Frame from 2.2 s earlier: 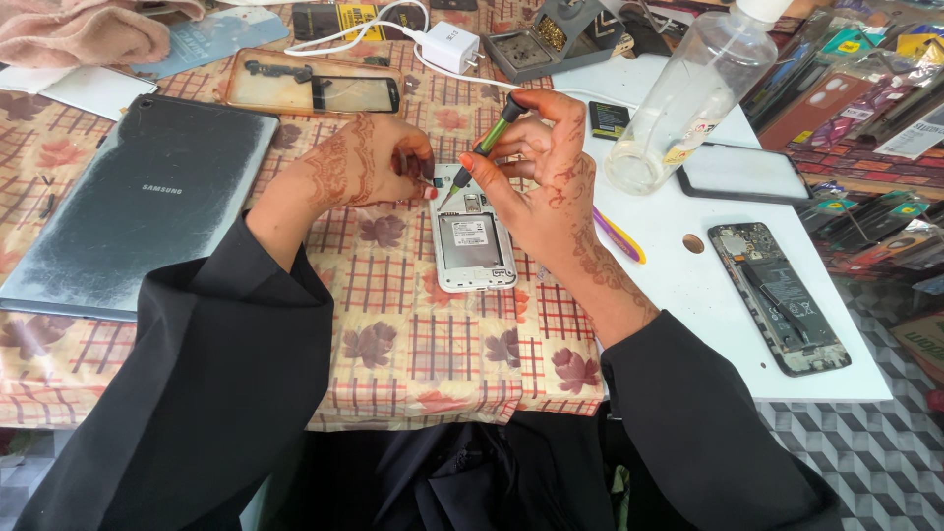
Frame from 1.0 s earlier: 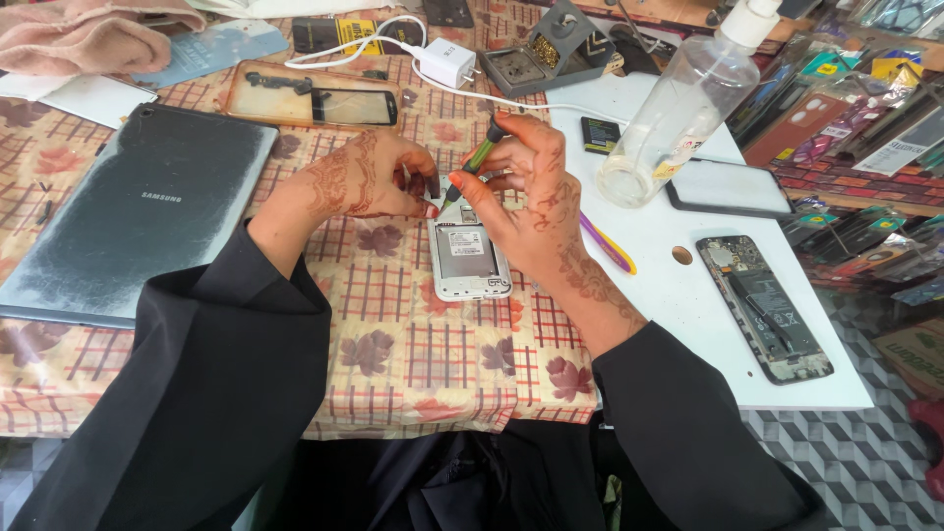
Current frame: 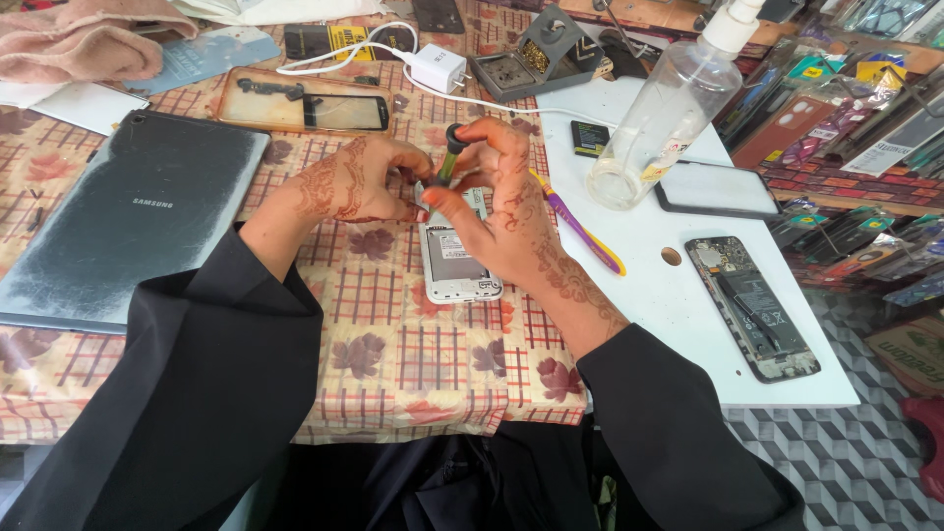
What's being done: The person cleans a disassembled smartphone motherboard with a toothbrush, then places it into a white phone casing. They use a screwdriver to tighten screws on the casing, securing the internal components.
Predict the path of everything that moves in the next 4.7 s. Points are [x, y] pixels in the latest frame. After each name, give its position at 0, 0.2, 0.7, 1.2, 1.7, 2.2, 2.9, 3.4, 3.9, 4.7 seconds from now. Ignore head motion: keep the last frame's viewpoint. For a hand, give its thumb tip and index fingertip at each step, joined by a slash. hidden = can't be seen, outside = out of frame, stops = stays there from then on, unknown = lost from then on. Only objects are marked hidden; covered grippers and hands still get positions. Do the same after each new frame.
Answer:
green and black precision screwdriver: [447, 167] [446, 166] [450, 169] [447, 171] [446, 166] [454, 166] [455, 173] [445, 189] [433, 201] [447, 190]
left hand: [428, 225]/[443, 179] [435, 230]/[449, 177] [439, 226]/[440, 187] [441, 224]/[452, 179] [442, 225]/[448, 184] [446, 224]/[457, 180] [447, 194]/[455, 178] [450, 224]/[448, 195] [440, 229]/[446, 197] [383, 233]/[386, 214]
right hand: [434, 196]/[467, 134] [438, 183]/[462, 127] [431, 189]/[467, 127] [438, 198]/[467, 136] [449, 189]/[469, 132] [454, 185]/[474, 129] [452, 195]/[479, 139] [447, 206]/[461, 149] [427, 223]/[445, 169] [433, 228]/[463, 143]

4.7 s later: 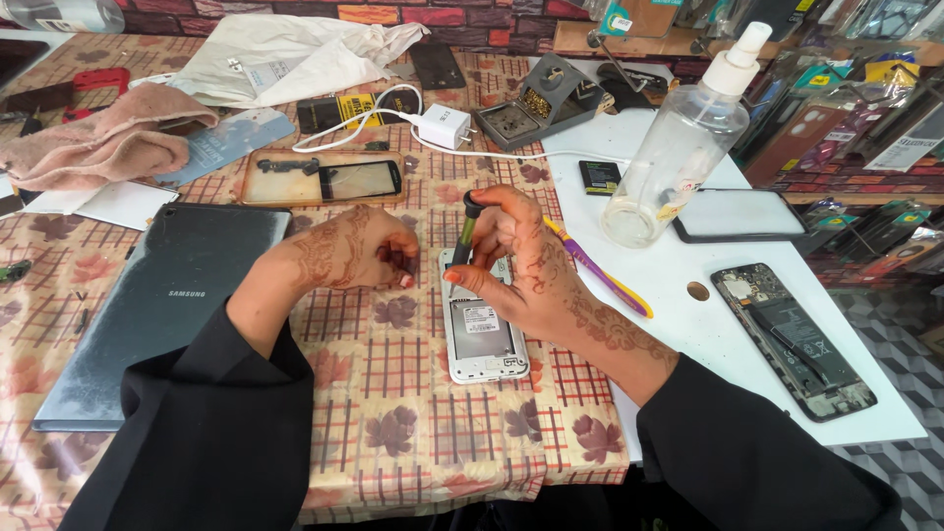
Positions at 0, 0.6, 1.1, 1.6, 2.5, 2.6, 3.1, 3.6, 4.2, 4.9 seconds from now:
green and black precision screwdriver: [463, 242] [449, 259] [460, 254] [471, 247] [482, 234] [477, 239] [455, 250] [459, 250] [522, 309] [520, 325]
left hand: [404, 284]/[406, 265] [388, 267]/[407, 253] [403, 288]/[402, 273] [399, 289]/[401, 268] [408, 258]/[416, 246] [397, 256]/[407, 246] [384, 260]/[392, 253] [389, 255]/[398, 249] [464, 309]/[466, 239] [469, 305]/[475, 251]
right hand: [453, 280]/[474, 196] [454, 283]/[458, 230] [455, 274]/[470, 227] [471, 262]/[493, 214] [475, 249]/[524, 195] [474, 250]/[524, 192] [454, 267]/[465, 226] [457, 265]/[469, 219] [525, 320]/[551, 266] [529, 338]/[546, 298]

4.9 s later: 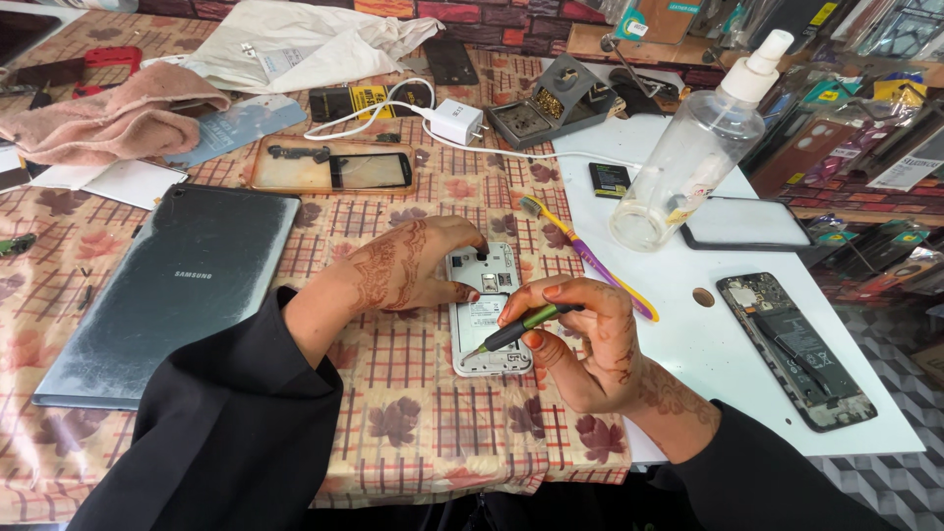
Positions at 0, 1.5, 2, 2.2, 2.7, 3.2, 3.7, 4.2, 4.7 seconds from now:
green and black precision screwdriver: [524, 323] [514, 331] [496, 332] [496, 336] [499, 328] [495, 343] [499, 329] stops
left hand: [472, 302]/[479, 249] [472, 303]/[480, 249] [473, 302]/[481, 247] [472, 302]/[480, 246] [471, 302]/[479, 248] [470, 304]/[477, 249] [404, 230]/[415, 204] [384, 257]/[394, 249] [400, 261]/[412, 250]
right hand: [531, 337]/[551, 297] [520, 343]/[535, 303] [507, 352]/[524, 314] [481, 362]/[516, 308] [499, 355]/[524, 310] [475, 382]/[508, 319] [493, 373]/[522, 309] [508, 350]/[529, 308] [495, 351]/[534, 299]

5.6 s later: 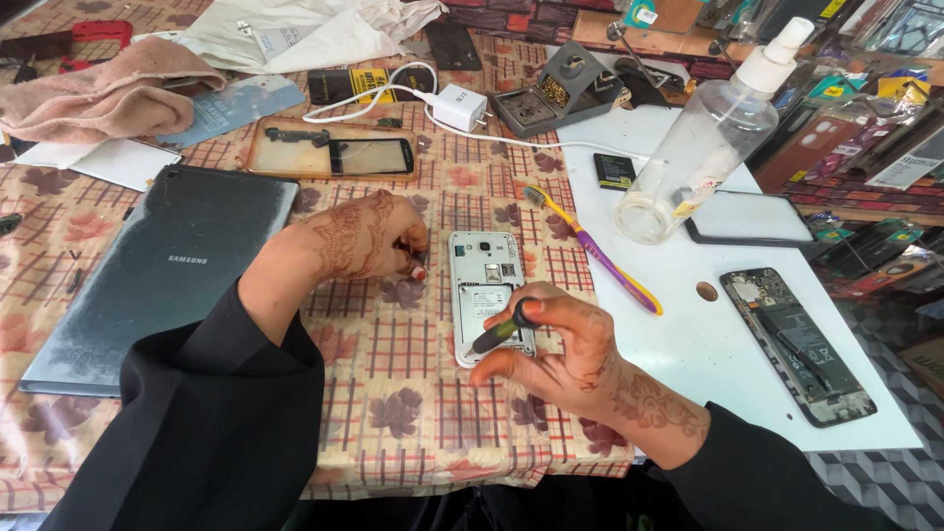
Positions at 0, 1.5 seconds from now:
right hand: [476, 375]/[524, 298] [495, 338]/[540, 288]

